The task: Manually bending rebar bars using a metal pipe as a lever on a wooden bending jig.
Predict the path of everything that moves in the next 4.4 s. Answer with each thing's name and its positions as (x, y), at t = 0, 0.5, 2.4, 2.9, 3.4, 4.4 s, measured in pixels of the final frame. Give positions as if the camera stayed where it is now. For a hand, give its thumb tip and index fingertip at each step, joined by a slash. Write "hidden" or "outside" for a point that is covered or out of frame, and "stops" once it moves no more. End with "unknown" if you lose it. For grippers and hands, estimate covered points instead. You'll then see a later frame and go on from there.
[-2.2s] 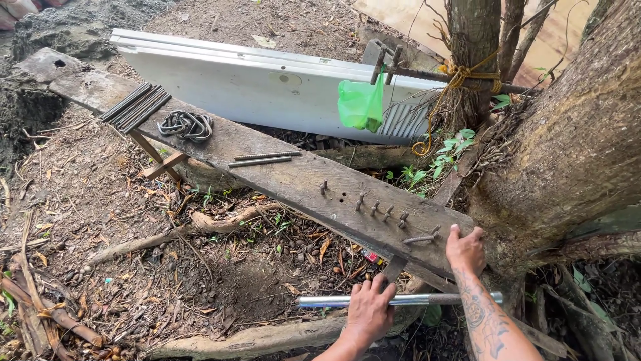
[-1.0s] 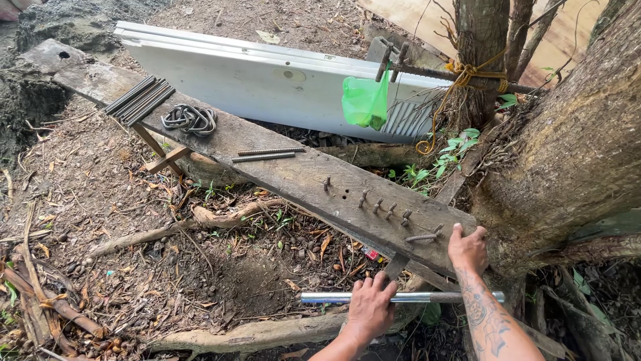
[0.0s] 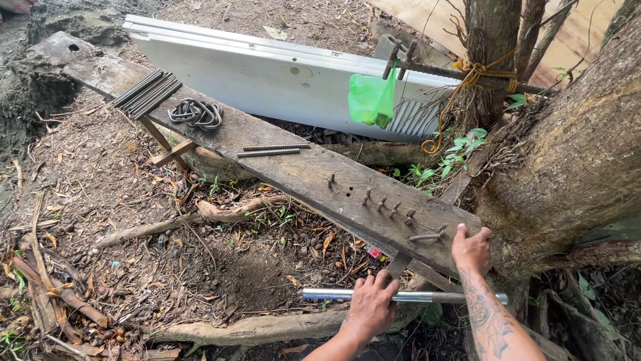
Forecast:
silver metal pipe: (404, 296) (404, 299) (385, 285) (386, 284) (386, 287) (406, 302)
left hand: (390, 304)/(396, 284) (390, 306)/(396, 286) (396, 293)/(399, 282) (397, 291)/(400, 279) (397, 294)/(399, 282) (392, 310)/(397, 293)

